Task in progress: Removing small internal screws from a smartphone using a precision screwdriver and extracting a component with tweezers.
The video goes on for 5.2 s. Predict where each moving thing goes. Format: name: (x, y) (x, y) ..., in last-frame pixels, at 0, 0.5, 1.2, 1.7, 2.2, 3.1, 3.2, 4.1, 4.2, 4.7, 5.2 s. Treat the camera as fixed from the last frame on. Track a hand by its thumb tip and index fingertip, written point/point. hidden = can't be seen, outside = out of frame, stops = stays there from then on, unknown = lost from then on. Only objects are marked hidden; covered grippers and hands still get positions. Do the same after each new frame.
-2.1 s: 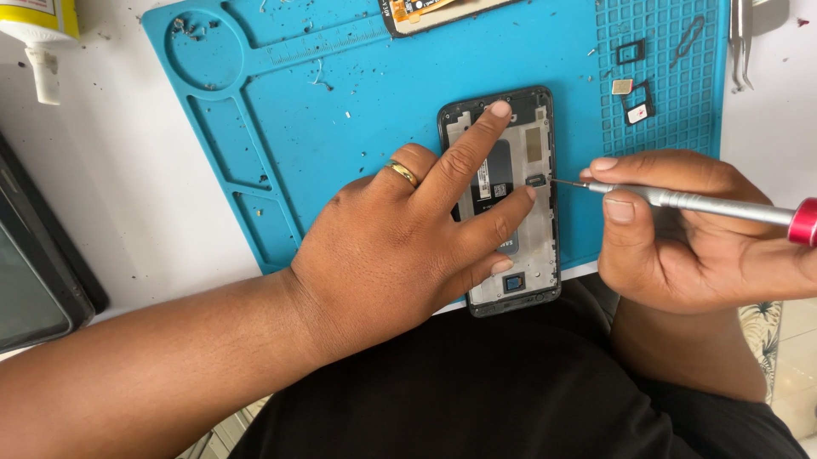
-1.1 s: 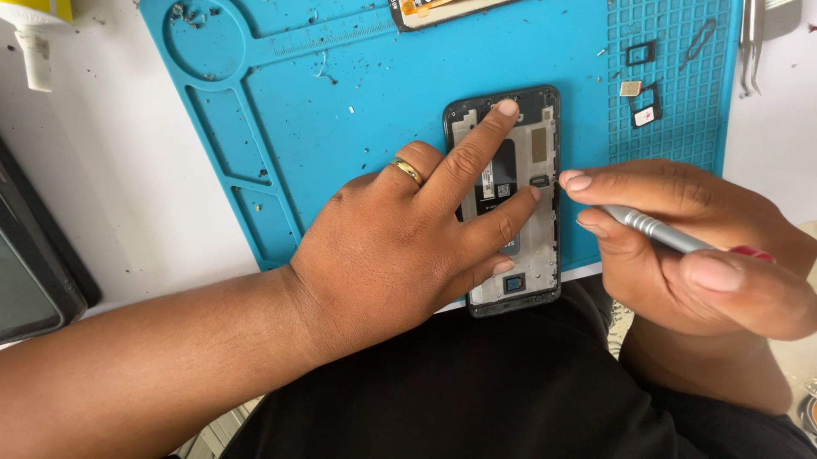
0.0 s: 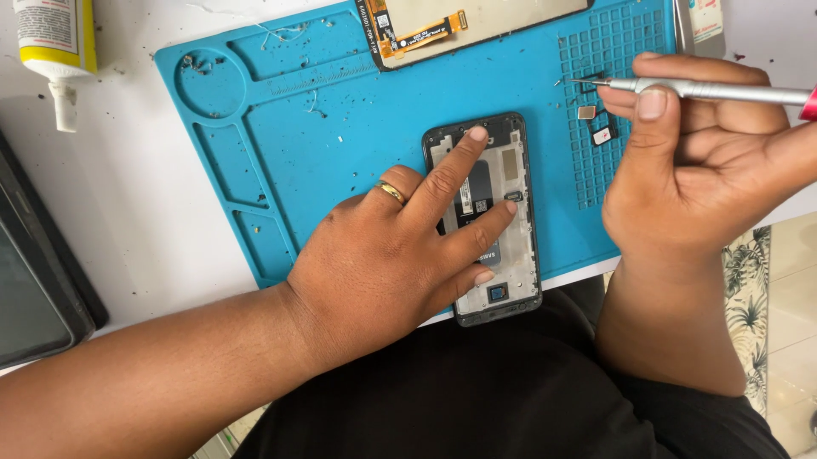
silver precision screwdriver with red cap: (705, 91) (699, 85) (646, 172) (613, 202) (608, 209) (609, 224) (605, 227) (619, 221) (650, 215) (661, 97) (652, 93)
left hand: (478, 271)/(506, 209) (484, 269)/(503, 211) (466, 222)/(462, 183) (462, 212)/(463, 205) (463, 214)/(463, 208) (459, 212)/(461, 211) (459, 215)/(460, 214) (463, 219)/(457, 197) (465, 223)/(453, 194) (463, 218)/(455, 191) (464, 216)/(455, 190)
right hand: (663, 82)/(804, 59) (657, 70)/outside (609, 162)/(775, 118) (577, 204)/(755, 142) (573, 207)/(742, 155) (566, 221)/(752, 191) (557, 223)/(745, 203) (582, 209)/(765, 177) (602, 214)/(609, 178) (616, 93)/(710, 75) (601, 91)/(704, 58)

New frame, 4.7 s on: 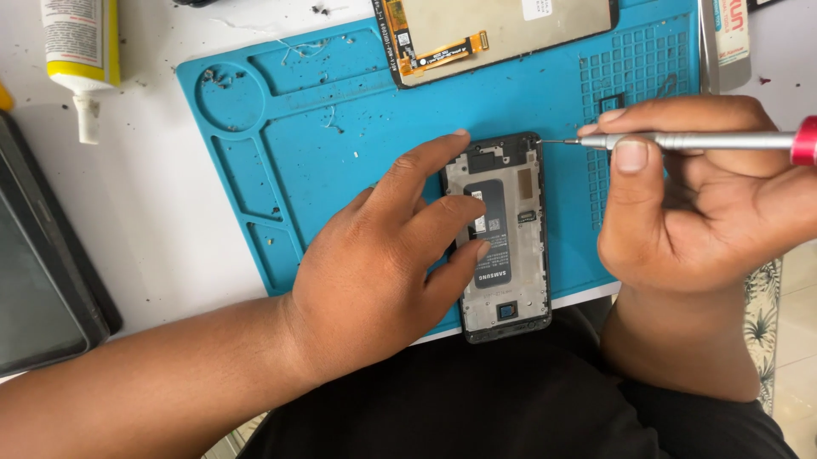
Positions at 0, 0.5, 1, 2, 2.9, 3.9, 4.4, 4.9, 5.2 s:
silver precision screwdriver with red cap: (687, 140) (677, 134) (664, 142) (658, 142) (643, 144) (628, 138) (612, 150) (610, 149) (609, 143)
right hand: (640, 131)/(741, 126) (624, 125)/(735, 106) (605, 138)/(766, 82) (615, 146)/(789, 89) (599, 149)/(713, 108) (592, 138)/(682, 87) (573, 149)/(633, 121) (559, 146)/(641, 122) (556, 142)/(638, 112)

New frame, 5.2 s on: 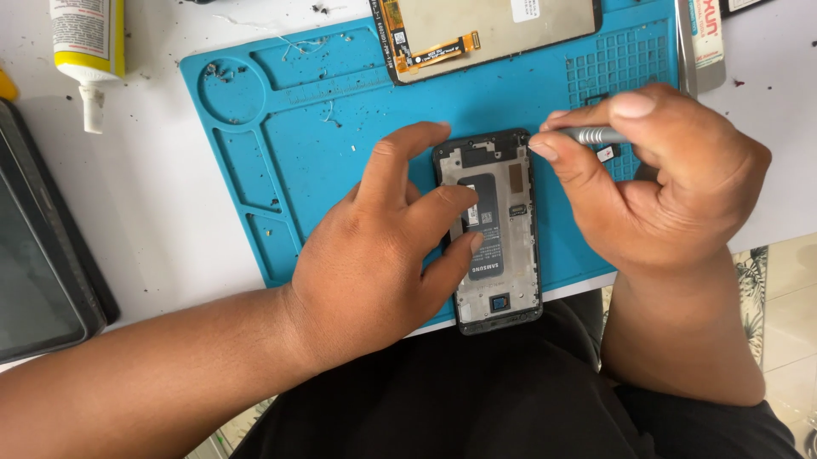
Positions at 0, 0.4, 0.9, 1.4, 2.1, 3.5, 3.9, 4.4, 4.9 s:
silver precision screwdriver with red cap: (591, 134) (594, 138) (608, 129) (610, 130) (614, 150) (743, 124) (675, 133) (644, 132) (644, 132)
curved metal tweezers: (684, 56) (684, 56) (684, 56) (684, 56) (684, 56) (684, 56) (684, 56) (691, 59) outside
left hand: (470, 234)/(462, 204) (470, 236)/(461, 216) (473, 236)/(456, 231) (471, 239)/(457, 229) (471, 248)/(460, 228) (469, 248)/(462, 220) (472, 249)/(466, 220) (472, 248)/(466, 218) (472, 247)/(457, 227)
right hand: (543, 135)/(616, 104) (548, 142)/(621, 106) (581, 132)/(654, 100) (560, 127)/(650, 99) (564, 152)/(662, 108) (736, 134)/(769, 57) (667, 133)/(691, 80) (706, 100)/(700, 83) (792, 114)/(786, 95)

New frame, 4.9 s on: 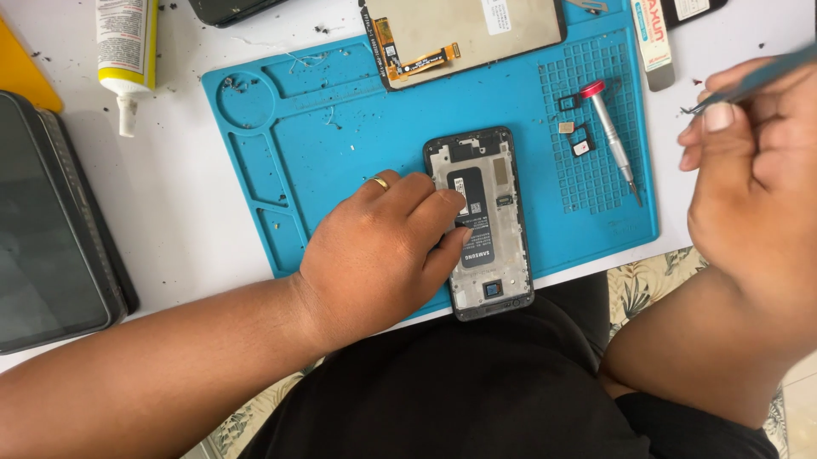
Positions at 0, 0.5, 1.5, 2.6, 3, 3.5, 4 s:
opened Samsung smartphone frame: (480, 223) (480, 223) (478, 230) (500, 215) (505, 224) stops
curved metal tweezers: (760, 79) (585, 165) (586, 162) (587, 173) (559, 166) (558, 166) (549, 171)
left hand: (461, 232)/(447, 213) (464, 215)/(453, 202) (471, 333)/(478, 224) (476, 221)/(489, 215) (486, 225)/(475, 167) stops
right hand: (731, 98)/(725, 83) (534, 148)/(549, 137) (542, 139)/(555, 138) (546, 144)/(544, 145) (519, 147)/(521, 140) (521, 150)/(521, 141) (519, 151)/(514, 150)

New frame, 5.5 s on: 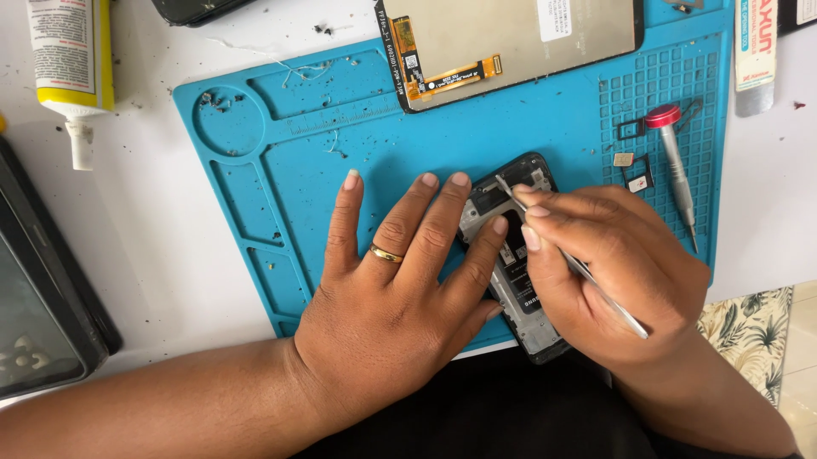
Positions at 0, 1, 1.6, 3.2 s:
curved metal tweezers: (572, 260) (735, 139) (736, 154) (736, 154)
small razor blade: (684, 3) (684, 3) outside hidden
left hand: (510, 289)/(501, 222) (515, 319)/(497, 240) (506, 319)/(490, 243) (516, 317)/(479, 253)
right hand: (534, 219)/(533, 215) (742, 145)/(756, 110) (684, 0)/(675, 16) outside

